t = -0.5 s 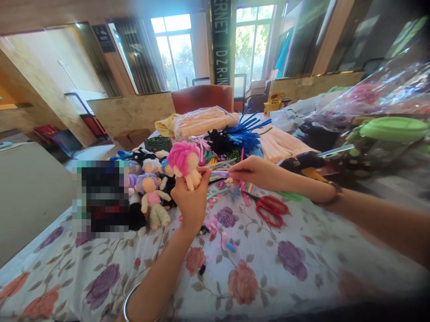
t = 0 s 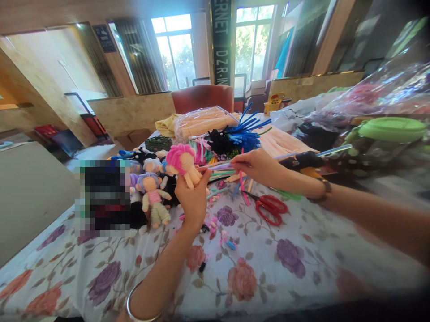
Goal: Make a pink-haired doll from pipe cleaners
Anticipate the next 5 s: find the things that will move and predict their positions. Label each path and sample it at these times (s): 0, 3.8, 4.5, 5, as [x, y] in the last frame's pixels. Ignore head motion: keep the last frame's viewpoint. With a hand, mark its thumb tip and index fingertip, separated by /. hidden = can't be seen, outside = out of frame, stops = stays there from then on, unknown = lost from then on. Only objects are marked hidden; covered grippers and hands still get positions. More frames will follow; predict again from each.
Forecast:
pink-haired pipe cleaner doll: [186, 167] [203, 178] [204, 177] [200, 172]
long lavender pipe cleaner: [221, 165] [256, 188] [265, 177] [255, 178]
left hand: [208, 169]/[199, 169] [225, 182]/[213, 180] [222, 184]/[212, 182] [221, 177]/[211, 175]
right hand: [234, 164]/[233, 172] [243, 175]/[242, 176] [233, 156]/[231, 158] [225, 184]/[226, 188]

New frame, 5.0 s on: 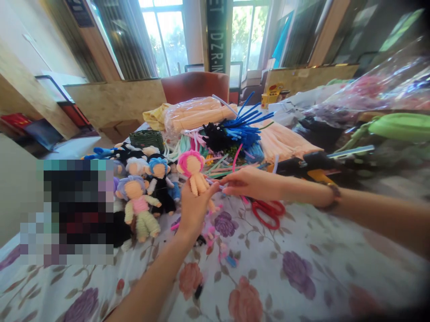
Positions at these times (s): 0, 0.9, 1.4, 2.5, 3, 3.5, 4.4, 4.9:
pink-haired pipe cleaner doll: [195, 175] [229, 184] [228, 184] [230, 187] [231, 187] [228, 187] [227, 184] [225, 182]
long lavender pipe cleaner: [259, 183] [246, 186] [254, 176] [261, 173] [261, 173] [257, 171] stops
left hand: [219, 182]/[207, 178] [241, 196]/[241, 209] [245, 198]/[235, 207] [195, 171]/[239, 197] [225, 180]/[241, 199] [236, 190]/[235, 204] [228, 183]/[233, 202] [223, 182]/[228, 191]
right hand: [224, 190]/[224, 193] [237, 195]/[237, 199] [233, 190]/[228, 194] [235, 191]/[232, 193] [234, 190]/[231, 192] [234, 189]/[231, 192] [233, 188]/[237, 202] [234, 184]/[231, 193]

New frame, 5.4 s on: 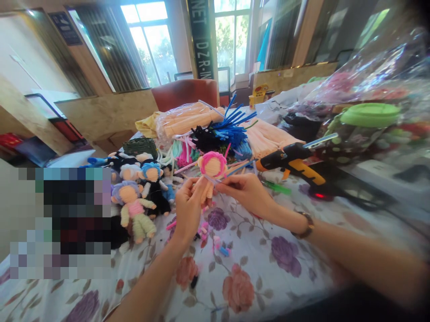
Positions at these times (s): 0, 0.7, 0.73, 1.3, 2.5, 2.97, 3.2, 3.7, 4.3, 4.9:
pink-haired pipe cleaner doll: [212, 178] [211, 178] [212, 178] [211, 178] [201, 178] [206, 179] [208, 179] [205, 179] [200, 176] [205, 177]
long lavender pipe cleaner: [239, 167] [239, 168] [239, 168] [242, 167] [261, 171] [265, 161] [261, 160] [257, 161] [247, 149] [252, 158]
right hand: [216, 187]/[217, 193] [218, 188]/[219, 194] [219, 187]/[218, 194] [225, 182]/[226, 182] [215, 188]/[210, 193] [218, 184]/[218, 188] [223, 177]/[222, 185] [219, 186]/[216, 176] [218, 188]/[219, 171] [219, 186]/[221, 173]

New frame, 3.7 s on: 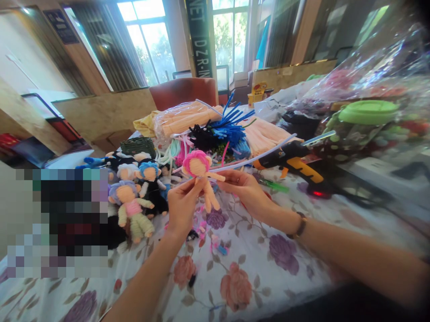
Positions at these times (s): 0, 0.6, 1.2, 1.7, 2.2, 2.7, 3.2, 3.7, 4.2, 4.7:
pink-haired pipe cleaner doll: [202, 178] [198, 175] [202, 176] [206, 177] [207, 177] [210, 176] [211, 177] [210, 177] [211, 178] [213, 179]
long lavender pipe cleaner: [255, 159] [244, 148] [249, 156] [252, 155] [275, 160] [267, 161] stops
left hand: [208, 179]/[207, 180] [204, 178]/[202, 181] [209, 179]/[207, 182] [211, 179]/[211, 180] [210, 177]/[213, 181] [212, 179]/[213, 183] [213, 181]/[214, 184] [212, 180]/[215, 187] [212, 181]/[215, 185] [214, 183]/[216, 183]
right hand: [217, 185]/[214, 175] [216, 187]/[217, 170] [216, 185]/[219, 172] [216, 182]/[224, 179] [217, 184]/[218, 180] [217, 182]/[216, 181] [218, 181]/[215, 191] [214, 185]/[211, 195] [214, 184]/[218, 202] [213, 186]/[224, 204]

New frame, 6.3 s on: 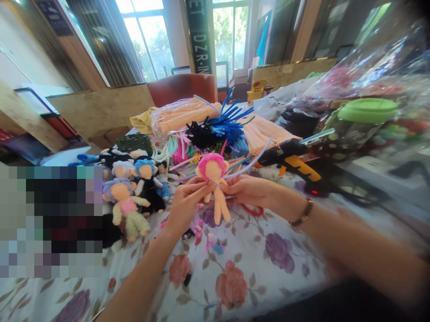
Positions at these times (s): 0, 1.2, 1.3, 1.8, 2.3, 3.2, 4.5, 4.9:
pink-haired pipe cleaner doll: [215, 182] [209, 178] [209, 178] [206, 177] [199, 175] stops
long lavender pipe cleaner: [251, 165] [253, 158] [262, 149] [300, 155] [271, 239] [263, 243] [270, 165] [262, 163]
left hand: [216, 186]/[219, 186] [212, 182]/[213, 187] [212, 182]/[214, 187] [210, 180]/[212, 183] [206, 179]/[206, 193] [213, 186]/[212, 180] [205, 179]/[187, 156] [214, 186]/[193, 158]
right hand: [219, 191]/[217, 190] [214, 181]/[208, 183] [216, 176]/[211, 176] [220, 169]/[225, 174] [210, 194]/[214, 193] [219, 187]/[209, 181] [214, 180]/[223, 177] [216, 182]/[220, 177]

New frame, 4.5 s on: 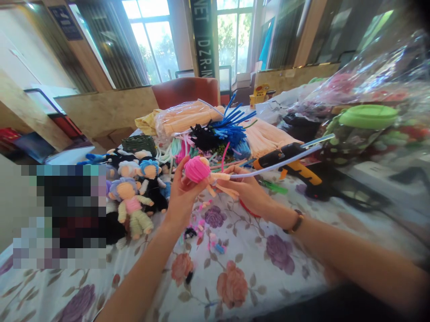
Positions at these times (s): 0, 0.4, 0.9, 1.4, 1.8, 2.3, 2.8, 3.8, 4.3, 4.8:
pink-haired pipe cleaner doll: [205, 175] [205, 177] [202, 177] [200, 177] [200, 177] [195, 178] [196, 177] [200, 180] [202, 178] [204, 177]
long lavender pipe cleaner: [272, 167] [264, 165] [272, 164] [275, 169] [283, 175] [235, 243] [246, 239] [214, 251] [201, 244] [195, 239]
left hand: [209, 180]/[191, 157] [217, 187]/[197, 159] [215, 185]/[194, 163] [213, 185]/[193, 165] [213, 184]/[193, 166] [208, 183]/[188, 167] [210, 183]/[189, 169] [214, 191]/[197, 163] [216, 193]/[191, 158] [218, 195]/[196, 157]
right hand: [218, 181]/[226, 179] [219, 183]/[223, 178] [218, 181]/[227, 179] [218, 181]/[231, 181] [219, 182]/[228, 183] [219, 193]/[211, 195] [213, 185]/[223, 183] [213, 188]/[209, 189] [215, 187]/[212, 190] [216, 183]/[212, 187]

